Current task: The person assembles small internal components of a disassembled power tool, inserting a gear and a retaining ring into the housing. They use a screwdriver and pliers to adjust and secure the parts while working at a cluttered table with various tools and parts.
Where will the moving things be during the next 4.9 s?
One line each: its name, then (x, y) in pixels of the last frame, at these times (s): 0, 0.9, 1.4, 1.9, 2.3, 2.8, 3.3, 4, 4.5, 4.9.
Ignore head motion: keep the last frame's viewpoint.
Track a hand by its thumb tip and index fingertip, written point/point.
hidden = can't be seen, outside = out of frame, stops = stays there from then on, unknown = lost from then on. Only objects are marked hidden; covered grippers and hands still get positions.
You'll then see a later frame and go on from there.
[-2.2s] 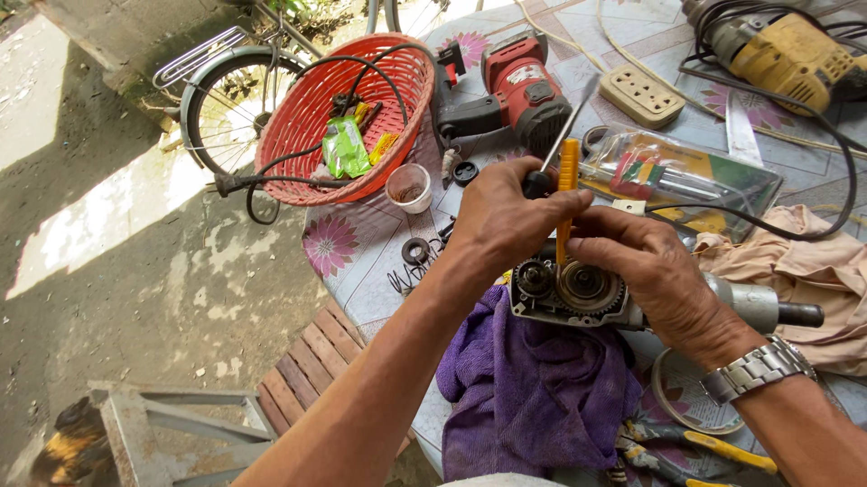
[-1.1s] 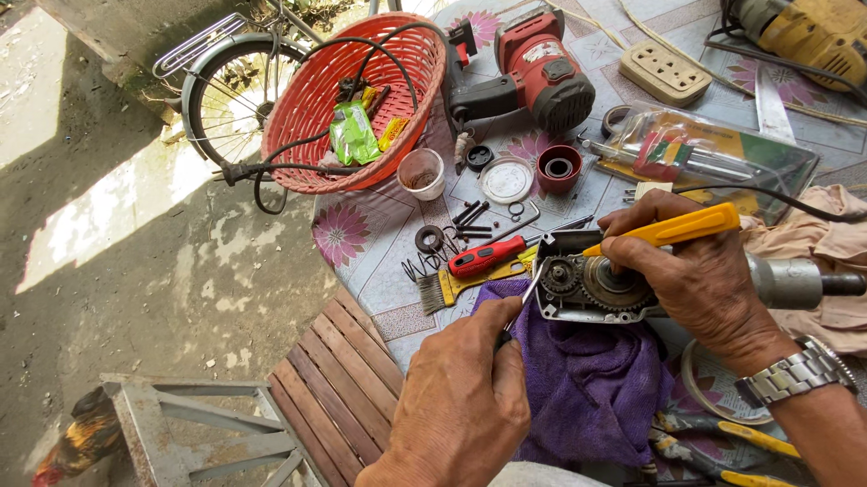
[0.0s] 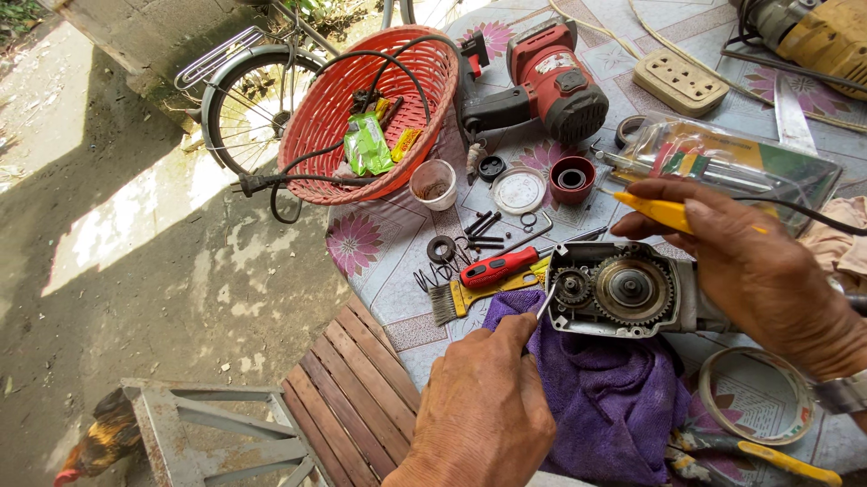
black and yellow handled screwdriver: (535, 321) (536, 315) (536, 313) (535, 312) (535, 313) (537, 307) (532, 306) (545, 303) stops
slim yellow screwdriver: (671, 215) (645, 297) (615, 295) (599, 299) (592, 302) (588, 300) (586, 301) (591, 305) stops
left hand: (530, 364)/(529, 323) (533, 364)/(528, 324) (527, 366)/(527, 323) (529, 371)/(525, 330) (526, 381)/(525, 328) (520, 394)/(523, 309) (507, 380)/(517, 313) (521, 384)/(530, 309) (525, 360)/(531, 310) (525, 364)/(530, 312)
right hand: (694, 200)/(631, 192) (648, 306)/(634, 292) (627, 296)/(601, 281) (613, 308)/(601, 286) (602, 311)/(591, 285) (598, 315)/(586, 283) (600, 318)/(589, 288) (585, 317)/(592, 277) (593, 312)/(595, 280) (591, 310)/(593, 285)

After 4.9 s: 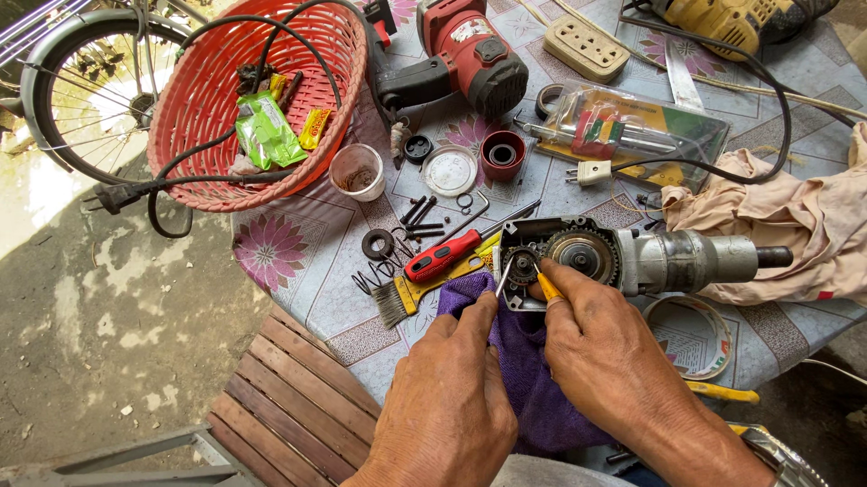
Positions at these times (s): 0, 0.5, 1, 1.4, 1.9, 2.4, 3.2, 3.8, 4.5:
black and yellow handled screwdriver: (499, 289) (497, 287) (496, 288) (499, 286) (502, 285) (502, 284) (509, 275) stops
left hand: (494, 355)/(487, 297) (491, 352)/(487, 292) (485, 345)/(485, 294) (492, 346)/(489, 293) (501, 344)/(494, 290) (504, 341)/(493, 286) (506, 345)/(500, 284) stops

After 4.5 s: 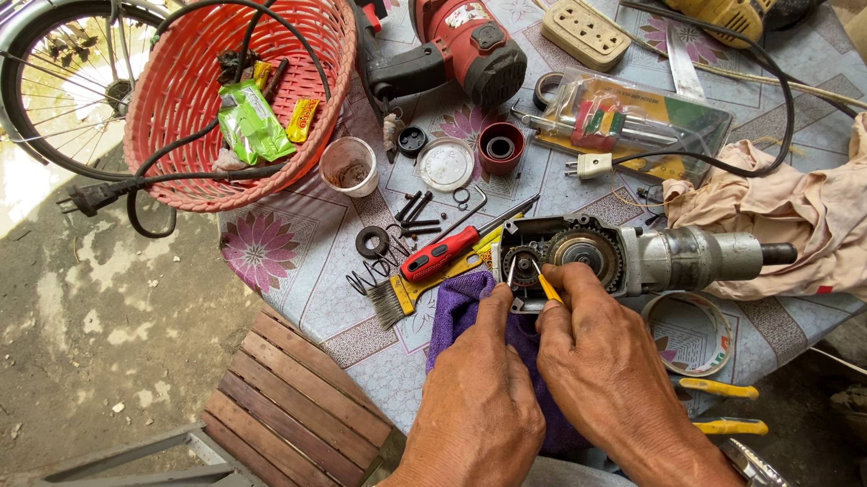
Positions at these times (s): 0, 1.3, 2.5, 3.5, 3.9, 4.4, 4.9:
black and yellow handled screwdriver: (509, 280) (511, 272) (508, 280) (485, 318) (486, 322) (483, 321) (442, 324)
slim yellow screwdriver: (549, 288) (552, 287) (554, 291) (549, 295) (551, 294) (576, 273) (572, 262)
left hand: (508, 358)/(499, 286) (501, 359)/(497, 278) (479, 340)/(495, 278) (474, 339)/(498, 276) (488, 335)/(507, 276) (482, 335)/(501, 274) (478, 302)/(499, 261)
right hand: (546, 294)/(551, 271) (546, 289)/(546, 271) (550, 296)/(553, 268) (552, 310)/(551, 275) (552, 305)/(559, 270) (515, 301)/(558, 254) (533, 277)/(553, 249)

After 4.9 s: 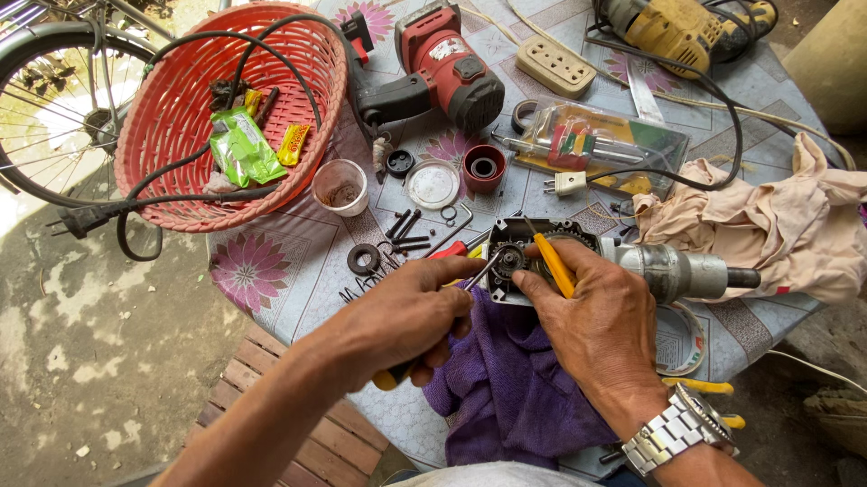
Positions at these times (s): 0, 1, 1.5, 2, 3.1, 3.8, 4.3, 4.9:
slim yellow screwdriver: (553, 262) (554, 259) (553, 264) (548, 264) (548, 266) (562, 265) (569, 246) (533, 302)
left hand: (468, 300)/(485, 264) (454, 289)/(477, 281) (458, 289)/(481, 285) (460, 285)/(479, 281) (465, 288)/(484, 283) (466, 287)/(482, 282) (462, 285)/(476, 282) (467, 285)/(475, 288)
right hand: (518, 277)/(534, 252) (517, 279)/(530, 253) (514, 279)/(532, 255) (514, 282)/(528, 251) (516, 279)/(529, 251) (520, 284)/(538, 248) (534, 248)/(535, 258) (534, 301)/(515, 315)

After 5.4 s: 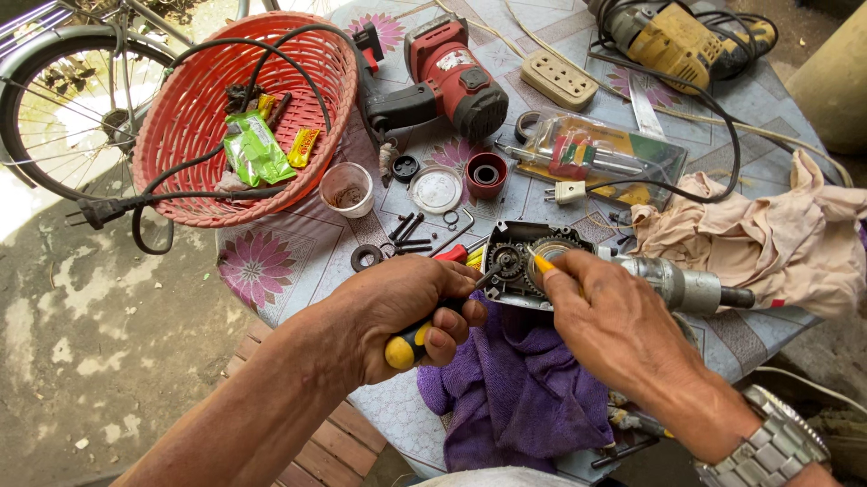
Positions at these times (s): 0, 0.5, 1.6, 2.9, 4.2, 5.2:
black and yellow handled screwdriver: (433, 322) (433, 319) (435, 316) (424, 328) (445, 289) (468, 267)
slim yellow screwdriver: (549, 269) (527, 295) (585, 220) (517, 331) stops
open metal gearbox housing: (604, 275) (604, 275) (559, 219) (576, 231) stops
left hand: (470, 280)/(473, 287) (467, 279)/(478, 287) (473, 279)/(473, 280) (464, 287)/(476, 302) (462, 296)/(476, 269) (458, 296)/(469, 280)
right hand: (551, 271)/(554, 282) (530, 303)/(536, 306) (574, 227)/(597, 250) (503, 298)/(485, 300) (484, 305)/(491, 302) (497, 304)/(489, 297)

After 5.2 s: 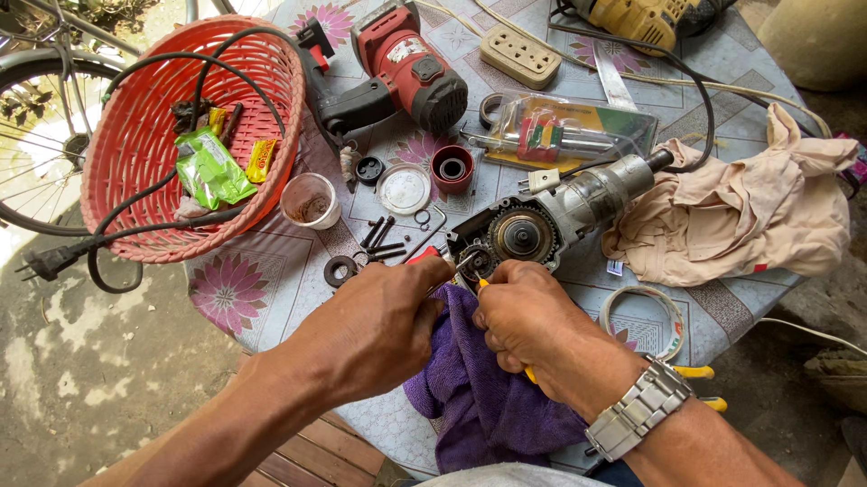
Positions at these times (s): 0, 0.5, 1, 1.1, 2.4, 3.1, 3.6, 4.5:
black and yellow handled screwdriver: (444, 273) (410, 288) (416, 291) (418, 293) (413, 305) (420, 302) (418, 294) (444, 269)
left hand: (435, 306)/(447, 285) (441, 284)/(455, 270) (440, 289)/(451, 279) (442, 288)/(453, 273) (436, 299)/(447, 286) (441, 300)/(447, 279) (435, 296)/(456, 264) (430, 285)/(456, 259)
right hand: (480, 306)/(473, 298) (479, 290)/(471, 297) (488, 298)/(475, 298) (487, 290)/(475, 303) (476, 293)/(469, 302) (476, 296)/(469, 310) (481, 293)/(468, 307) (511, 349)/(519, 341)

